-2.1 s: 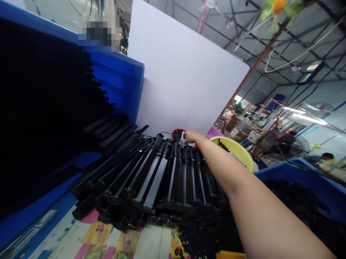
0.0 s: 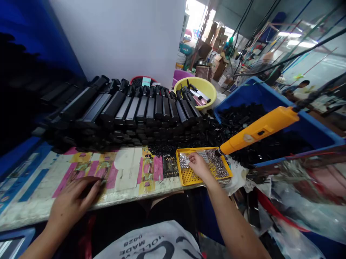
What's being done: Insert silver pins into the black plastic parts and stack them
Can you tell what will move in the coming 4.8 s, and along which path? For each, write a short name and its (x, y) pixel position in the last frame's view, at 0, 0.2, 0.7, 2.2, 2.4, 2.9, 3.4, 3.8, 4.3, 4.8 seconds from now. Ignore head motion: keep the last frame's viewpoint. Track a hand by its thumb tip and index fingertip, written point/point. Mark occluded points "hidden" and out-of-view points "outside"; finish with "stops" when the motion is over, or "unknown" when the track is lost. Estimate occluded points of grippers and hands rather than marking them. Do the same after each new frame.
cluster of silver pins: (184, 160) (185, 160) (192, 157) (134, 179) (131, 184) stops
long black plastic part: hidden hidden (84, 97) hidden (105, 181) (111, 194) (114, 198) (120, 191) (125, 205) (86, 198)
right hand: (189, 161)/(187, 158) (190, 160)/(187, 157) (194, 157)/(192, 156) (143, 174)/(138, 169) (139, 171)/(139, 172) (133, 172)/(131, 173) (124, 176)/(126, 176) (135, 173)/(137, 166) (144, 154)/(128, 173) (124, 177)/(120, 178)

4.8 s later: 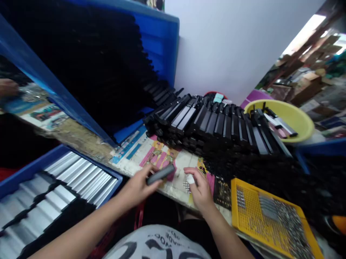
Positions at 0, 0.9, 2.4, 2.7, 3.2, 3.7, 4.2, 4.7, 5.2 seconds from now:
long black plastic part: (161, 174) hidden (122, 154) stops
long black plastic part: (174, 109) (157, 105) (184, 184) (189, 205) (152, 162) (125, 155) stops
long black plastic part: hidden hidden (172, 108) (172, 108) (172, 108) (165, 107) (163, 100) (172, 181) (179, 183)
left hand: (157, 181)/(158, 172) (155, 134)/(153, 121) (179, 194)/(181, 180) (181, 206)/(187, 196) (154, 170)/(150, 166) (162, 119)/(158, 115) (161, 128)/(161, 122) (166, 182)/(174, 188) (174, 186)/(178, 195)
right hand: (191, 175)/(185, 173) (200, 191)/(195, 186) (193, 179)/(194, 172) (224, 169)/(211, 163) (202, 177)/(193, 174) (207, 188)/(202, 186) (201, 183)/(197, 179) (191, 177)/(190, 176) (193, 172)/(193, 170)

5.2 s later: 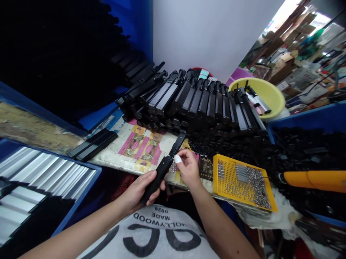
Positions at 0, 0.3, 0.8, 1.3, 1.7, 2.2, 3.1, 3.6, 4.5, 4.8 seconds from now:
long black plastic part: (163, 169) (167, 171) (169, 188) (98, 149) stops
long black plastic part: hidden hidden hidden hidden hidden hidden hidden hidden (131, 126) (151, 179)
long black plastic part: hidden hidden hidden hidden hidden hidden (105, 88) (128, 92) stops
left hand: (157, 172)/(162, 180) (158, 176)/(166, 177) (173, 199)/(181, 185) (99, 145)/(93, 140) (88, 131)/(88, 135) (96, 86)/(96, 83) (99, 96)/(92, 87) (99, 111)/(91, 101) (132, 136)/(130, 125) (152, 170)/(164, 176)
right hand: (177, 156)/(177, 155) (185, 160)/(182, 150) (187, 158)/(170, 163) (181, 163)/(177, 164) (186, 171)/(181, 170) (184, 174)/(180, 173) (183, 177)/(180, 177) (180, 179)/(176, 179) (180, 164)/(175, 161) (175, 163)/(173, 162)

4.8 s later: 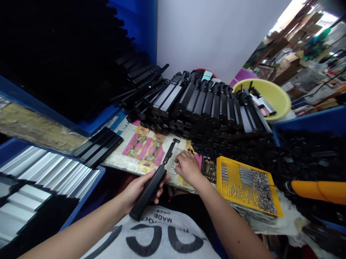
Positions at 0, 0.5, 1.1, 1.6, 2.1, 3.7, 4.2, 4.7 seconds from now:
long black plastic part: (155, 181) (163, 177) (178, 177) (179, 193) (110, 151) (112, 147) stops
long black plastic part: hidden hidden hidden hidden hidden (140, 80) (165, 175) (166, 179)
left hand: (156, 171)/(167, 177) (164, 169)/(170, 178) (163, 187)/(169, 177) (182, 197)/(184, 191) (109, 155)/(97, 145) (133, 98)/(124, 93) (167, 176)/(167, 169) (167, 167)/(179, 178)
right hand: (178, 165)/(176, 163) (176, 162)/(176, 162) (223, 149)/(201, 151) (198, 159)/(180, 165) (185, 169)/(177, 170) (189, 168)/(185, 162) (181, 164)/(180, 162) (184, 160)/(183, 161)

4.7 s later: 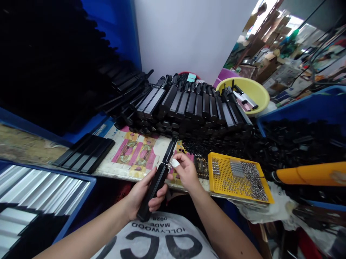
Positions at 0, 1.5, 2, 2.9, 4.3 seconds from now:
long black plastic part: (157, 181) (175, 193) (104, 153) hidden (108, 158)
long black plastic part: (153, 98) (153, 98) (153, 98) (152, 78) (158, 168)
left hand: (158, 169)/(170, 178) (176, 200)/(184, 184) (114, 151)/(107, 147) (132, 120)/(130, 105) (158, 179)/(158, 167)
right hand: (174, 160)/(174, 161) (185, 156)/(170, 164) (176, 171)/(171, 167) (180, 167)/(175, 163) (174, 165)/(174, 163)

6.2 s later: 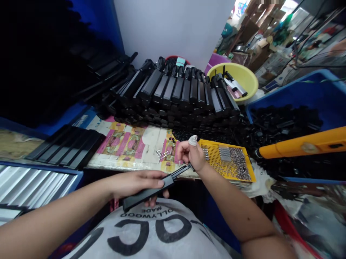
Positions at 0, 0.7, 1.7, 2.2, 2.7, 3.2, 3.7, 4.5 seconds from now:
long black plastic part: (157, 188) (165, 178) (94, 147) (97, 152) stops
long black plastic part: (135, 81) (135, 81) (135, 81) (129, 76) (140, 155) (146, 161) (152, 158) (161, 178)
left hand: (167, 182)/(173, 181) (161, 182)/(167, 185) (105, 141)/(100, 135) (125, 85)/(121, 69) (136, 171)/(137, 163) (143, 165)/(146, 162) (151, 170)/(151, 157) (154, 180)/(161, 170)
right hand: (193, 138)/(179, 159) (194, 141)/(176, 160) (164, 167)/(157, 163) (171, 164)/(168, 157) (164, 151)/(162, 151) (164, 153)/(164, 151) (163, 148)/(163, 148) (199, 128)/(176, 134)

